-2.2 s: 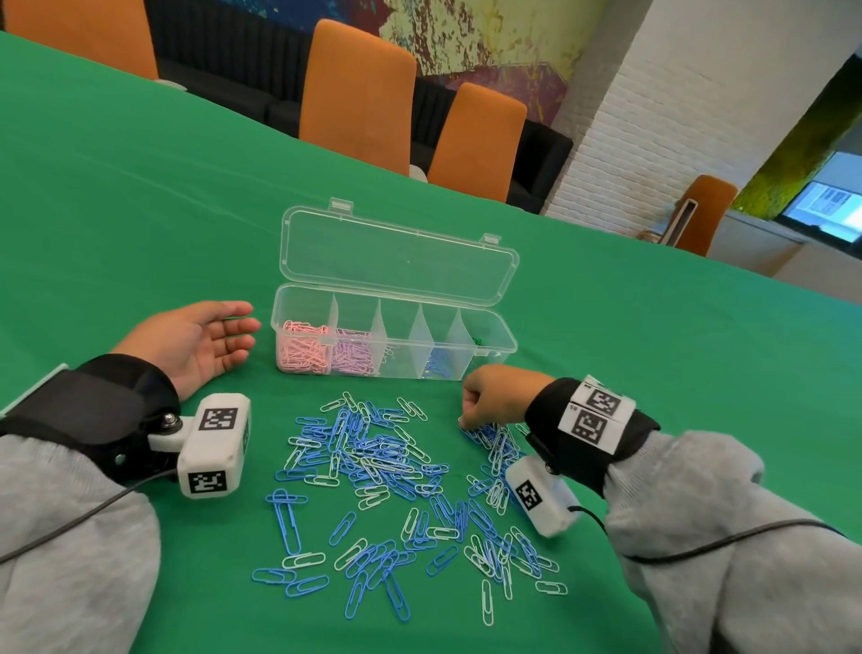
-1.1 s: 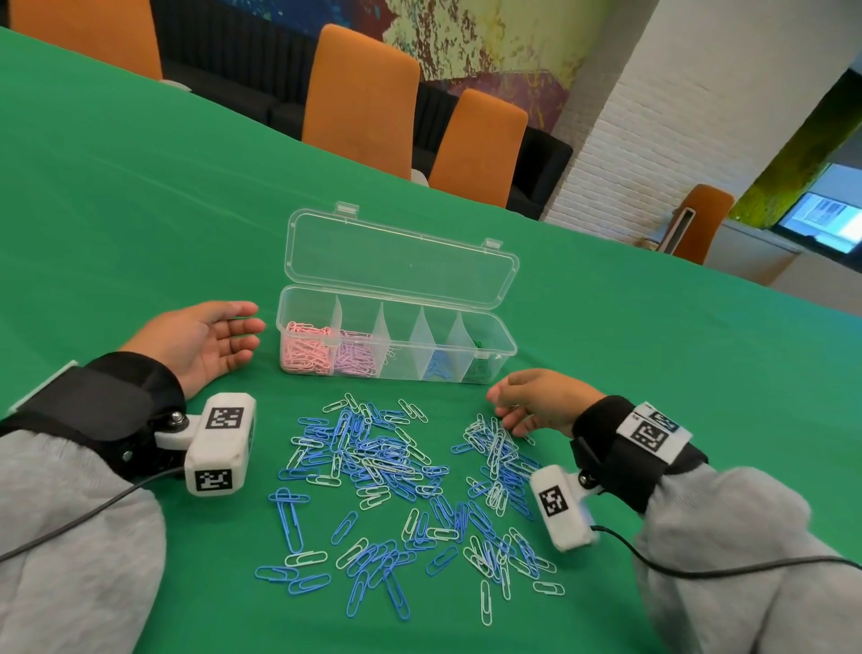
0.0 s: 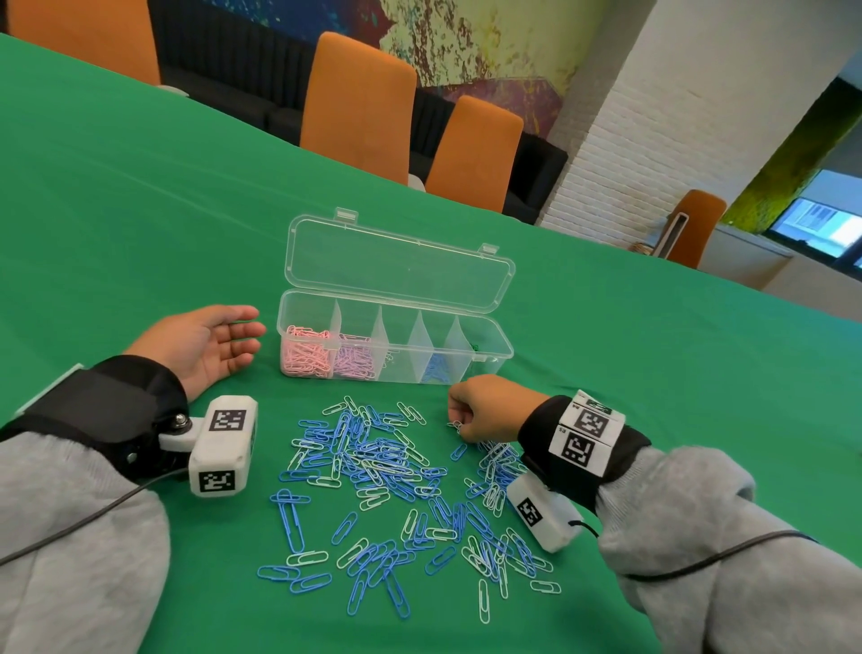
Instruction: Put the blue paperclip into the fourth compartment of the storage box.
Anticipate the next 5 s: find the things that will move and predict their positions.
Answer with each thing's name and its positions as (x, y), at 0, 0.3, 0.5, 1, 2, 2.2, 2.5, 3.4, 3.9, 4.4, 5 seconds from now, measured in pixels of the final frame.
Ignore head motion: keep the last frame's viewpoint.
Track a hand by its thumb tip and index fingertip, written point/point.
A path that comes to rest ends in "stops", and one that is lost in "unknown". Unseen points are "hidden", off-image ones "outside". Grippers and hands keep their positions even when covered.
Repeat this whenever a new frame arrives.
white paperclip: (455, 425) (456, 429) (457, 417) (451, 333) hidden hidden hidden hidden hidden hidden hidden
white paperclip: hidden hidden hidden hidden (489, 430) (489, 430) (476, 427) (479, 350) hidden hidden hidden
white paperclip: hidden hidden hidden hidden (520, 438) (520, 438) (513, 427) (491, 395) (387, 386) (387, 386) hidden
right hand: (464, 424)/(453, 420) (463, 430)/(463, 426) (468, 420)/(468, 421) (448, 340)/(454, 336) (506, 405)/(500, 396) (498, 435)/(494, 413) (484, 441)/(484, 428) (478, 369)/(484, 362) (428, 290)/(436, 286) (400, 394)/(381, 381) (418, 414)/(406, 399)

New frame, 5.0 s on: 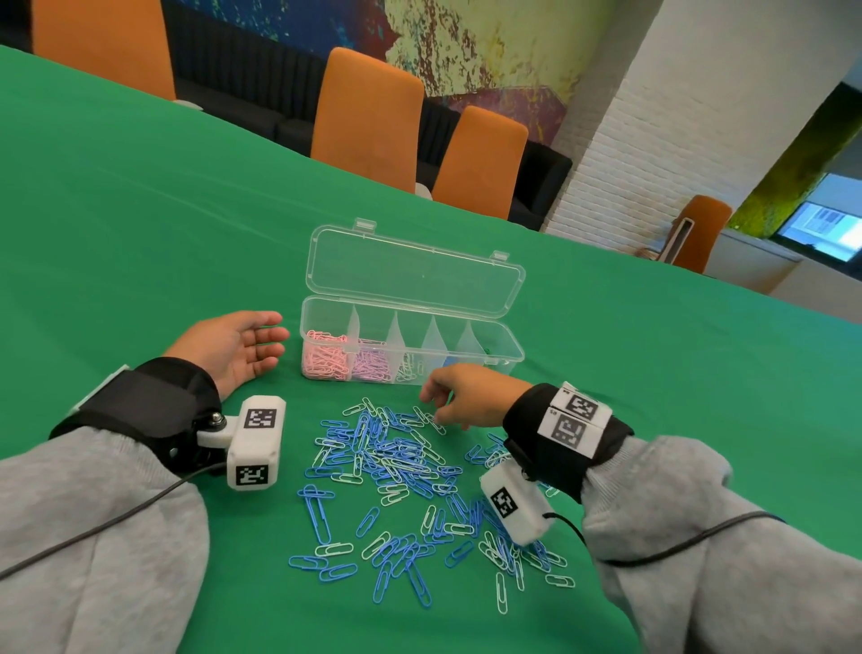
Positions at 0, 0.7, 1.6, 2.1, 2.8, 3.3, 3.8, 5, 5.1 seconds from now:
right hand: (434, 415)/(422, 401) (429, 445)/(420, 442) (441, 323)/(443, 313) (440, 454)/(449, 445) (440, 342)/(445, 350) (408, 417)/(411, 416) (430, 414)/(439, 417) (445, 372)/(439, 373) (451, 348)/(441, 345)

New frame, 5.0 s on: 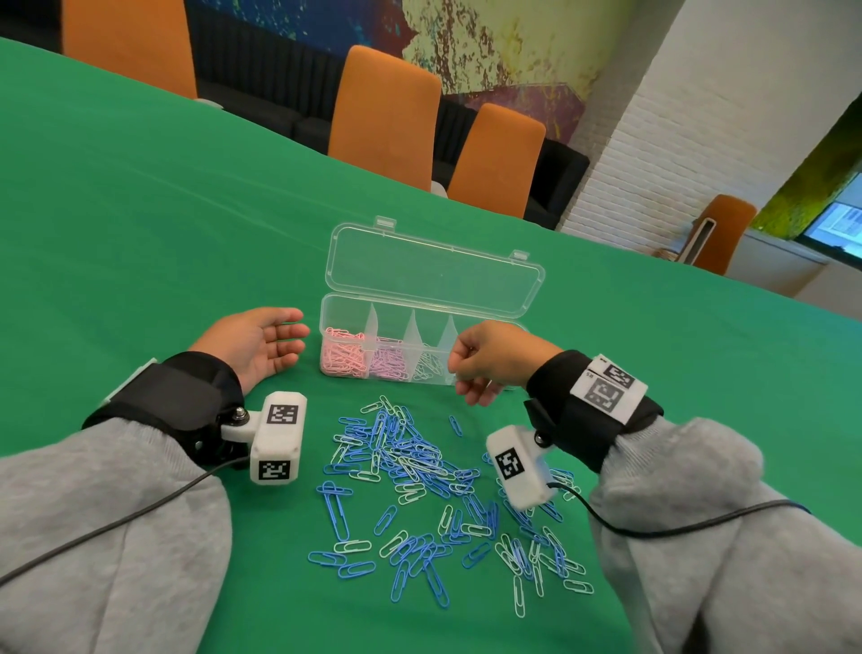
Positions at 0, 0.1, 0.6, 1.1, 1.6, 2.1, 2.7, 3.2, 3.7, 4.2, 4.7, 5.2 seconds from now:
right hand: (463, 371)/(457, 372) (469, 347)/(459, 344) (385, 393)/(386, 388) (401, 444)/(396, 418) (425, 423)/(422, 426) (417, 419)/(418, 417) (458, 433)/(453, 438) (450, 437)/(444, 432) (449, 442)/(443, 438) (463, 421)/(452, 424) (446, 319)/(440, 311) (433, 443)/(445, 438)

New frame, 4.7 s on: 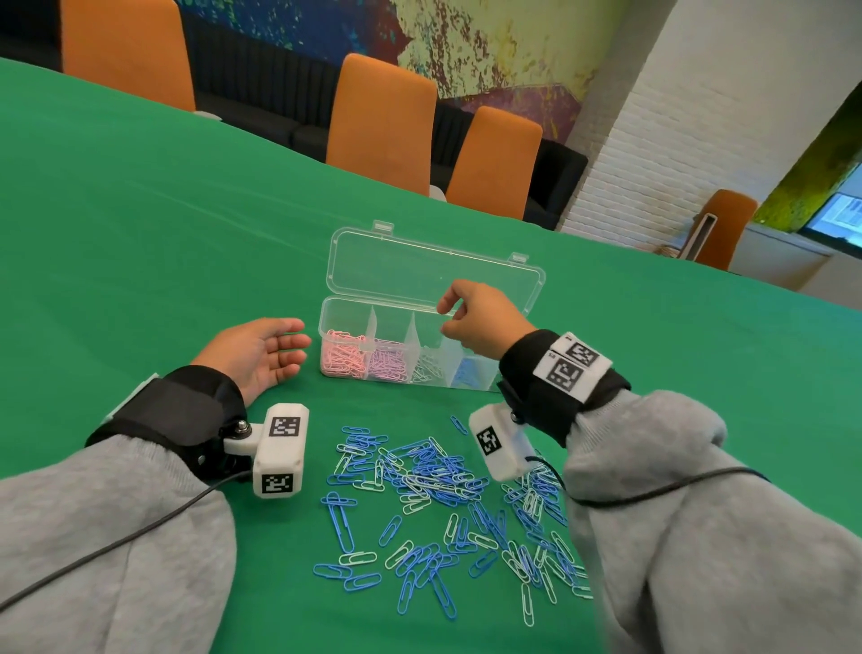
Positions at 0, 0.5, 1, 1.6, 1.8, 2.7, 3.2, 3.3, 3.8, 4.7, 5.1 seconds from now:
white paperclip: (436, 446) (434, 443) (436, 383) hidden hidden hidden hidden hidden hidden hidden hidden
right hand: (446, 325)/(440, 317) (436, 450)/(448, 445) (433, 383)/(428, 369) (427, 440)/(439, 440) (447, 446)/(449, 437) (428, 396)/(413, 403) (384, 478)/(388, 451) (384, 477)/(390, 456) (402, 457)/(408, 456) (446, 339)/(450, 347) (445, 301)/(439, 300)

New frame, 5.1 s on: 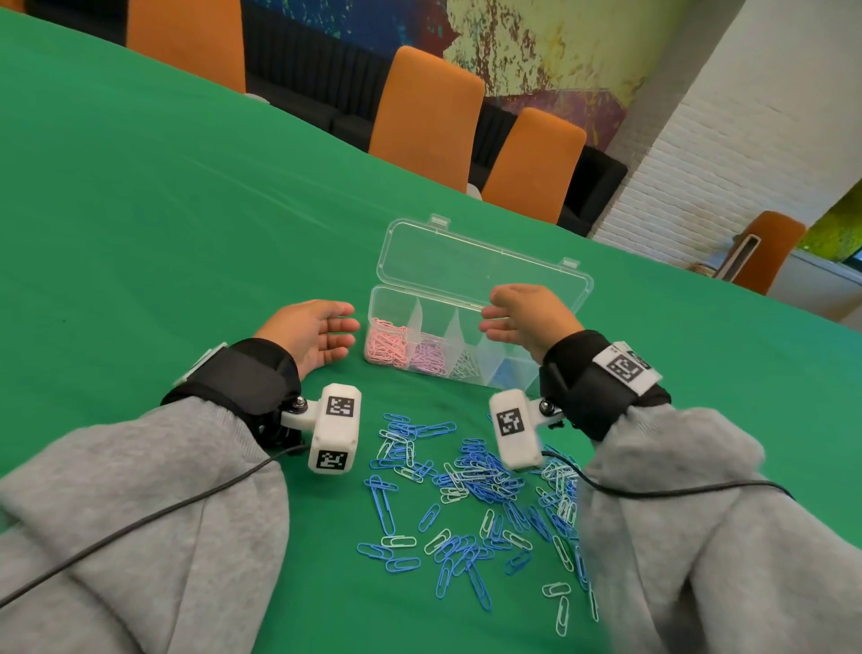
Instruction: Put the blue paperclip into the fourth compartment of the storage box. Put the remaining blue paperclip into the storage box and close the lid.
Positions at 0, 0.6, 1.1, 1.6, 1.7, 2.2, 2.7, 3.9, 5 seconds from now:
white paperclip: hidden hidden hidden (397, 434) (397, 434) (397, 434) (456, 383) hidden hidden
left hand: (342, 305)/(354, 310) (341, 307)/(353, 310) (342, 305)/(353, 310) (342, 306)/(354, 310) (342, 307)/(354, 310) (342, 306)/(354, 311) (342, 306)/(354, 310) (335, 310)/(347, 317) (429, 462)/(436, 421)
right hand: (494, 300)/(486, 298) (417, 459)/(413, 451) (386, 435)/(381, 425) (415, 417)/(418, 412) (429, 406)/(424, 400) (391, 412)/(395, 410) (440, 366)/(449, 354) (690, 382)/(673, 379) (654, 402)/(652, 400)

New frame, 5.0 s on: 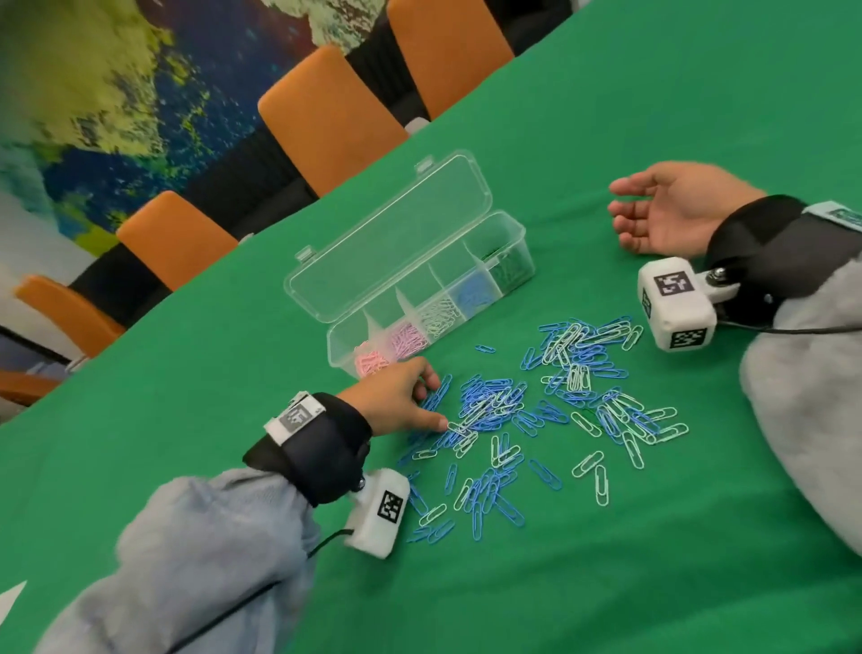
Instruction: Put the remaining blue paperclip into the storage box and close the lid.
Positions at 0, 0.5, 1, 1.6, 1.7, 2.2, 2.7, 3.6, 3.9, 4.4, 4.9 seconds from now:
bunch of blue paperclips: (434, 398) (454, 423) (456, 408) (412, 367) (422, 370) (447, 385) (455, 383) (440, 364) (435, 352) (423, 324) (410, 246)
left hand: (448, 428)/(437, 390) (472, 451)/(465, 409) (462, 422)/(459, 411) (432, 360)/(433, 350) (428, 357)/(438, 345) (447, 376)/(463, 364) (459, 356)/(472, 369) (443, 350)/(466, 348) (441, 340)/(462, 342) (431, 312)/(442, 311) (387, 213)/(421, 234)

